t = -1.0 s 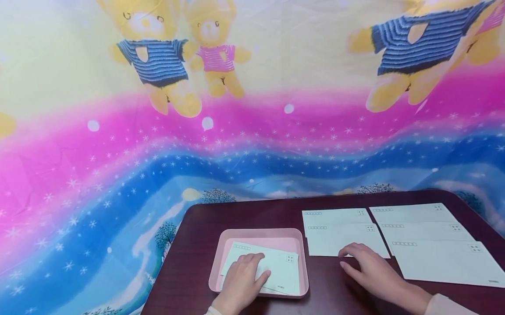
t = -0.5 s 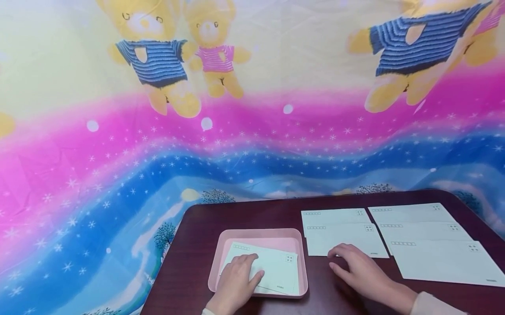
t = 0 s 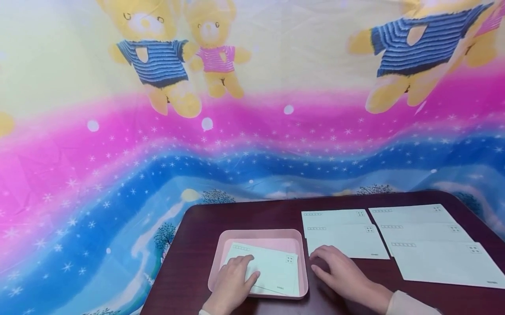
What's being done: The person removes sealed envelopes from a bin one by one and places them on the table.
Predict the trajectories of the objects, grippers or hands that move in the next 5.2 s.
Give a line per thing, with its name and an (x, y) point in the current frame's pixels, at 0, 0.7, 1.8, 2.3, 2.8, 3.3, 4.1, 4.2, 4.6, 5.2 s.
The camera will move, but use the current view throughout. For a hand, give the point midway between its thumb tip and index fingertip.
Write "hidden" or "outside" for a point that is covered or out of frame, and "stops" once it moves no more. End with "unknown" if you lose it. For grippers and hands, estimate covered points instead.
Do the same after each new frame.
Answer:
pale green envelope: (262, 269) (262, 269) (261, 268) (261, 266) (260, 263) (263, 260) (267, 250) (268, 249) (275, 247) (286, 242)
left hand: (258, 265) (251, 268) (249, 267) (248, 268) (247, 268) (245, 266) (245, 262) (245, 262) (246, 261) (252, 260)
right hand: (314, 264) (292, 270) (281, 272) (280, 263) (281, 252) (282, 248) (287, 238) (289, 238) (296, 236) (311, 233)

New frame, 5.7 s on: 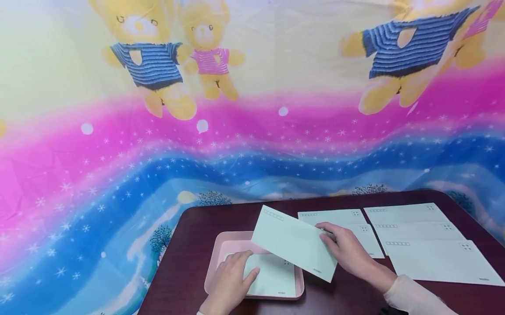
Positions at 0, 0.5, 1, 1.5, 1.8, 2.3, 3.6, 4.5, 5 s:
pale green envelope: (294, 242) (310, 241) (323, 239) (338, 243) (346, 247) (353, 258) (350, 262) stops
right hand: (320, 232) (335, 232) (350, 230) (365, 234) (373, 238) (377, 249) (363, 246) (343, 241) (320, 248)

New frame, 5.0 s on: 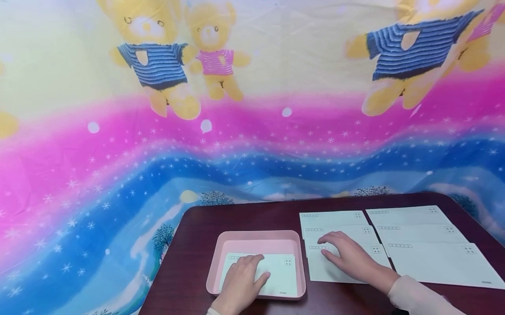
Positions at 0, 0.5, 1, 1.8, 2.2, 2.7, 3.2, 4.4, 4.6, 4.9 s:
pale green envelope: (260, 274) (260, 274) (260, 274) (261, 273) (261, 272) (262, 268) (263, 262) (284, 235) (292, 236) (305, 240)
left hand: (268, 266) (261, 266) (254, 266) (248, 266) (247, 265) (246, 264) (244, 263) (255, 257) (260, 258) (267, 260)
right hand: (322, 249) (304, 259) (285, 267) (275, 275) (276, 263) (277, 255) (281, 247) (309, 231) (318, 231) (331, 234)

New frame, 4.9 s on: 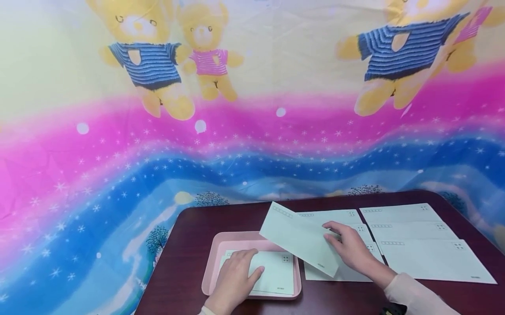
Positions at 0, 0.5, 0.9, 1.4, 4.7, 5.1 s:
pale green envelope: (300, 239) (328, 242) (349, 248) (375, 250) (439, 275) (440, 276)
left hand: (262, 260) (273, 265) (279, 266) (288, 270) (309, 281) (306, 280)
right hand: (326, 232) (355, 234) (377, 241) (400, 243) (453, 259) (442, 253)

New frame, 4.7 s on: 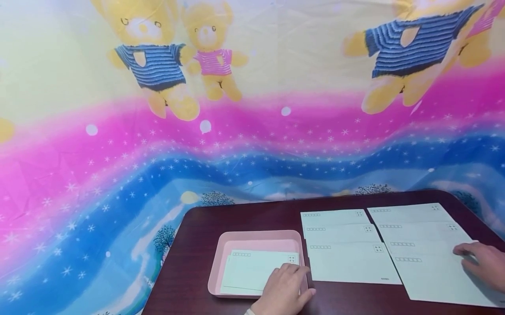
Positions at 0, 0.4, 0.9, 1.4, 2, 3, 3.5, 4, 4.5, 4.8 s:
left hand: (315, 282) (313, 281) (306, 277) (294, 272) (282, 270) (257, 268) (252, 266) stops
right hand: (466, 261) (454, 254) (434, 250) (410, 251) (380, 256) (314, 263) (288, 265) (278, 268) (278, 268) (279, 260)

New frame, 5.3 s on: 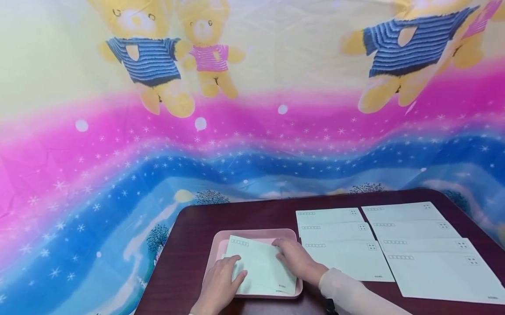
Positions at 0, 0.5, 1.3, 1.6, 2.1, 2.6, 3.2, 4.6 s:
pale green envelope: (259, 263) (259, 258) (260, 250) (262, 245) (266, 238) (276, 237) (289, 239) (325, 247)
left hand: (245, 265) (243, 265) (243, 264) (244, 263) (245, 262) (248, 263) (255, 262) (274, 266)
right hand: (277, 251) (276, 245) (277, 238) (280, 236) (288, 232) (301, 232) (314, 234) (351, 241)

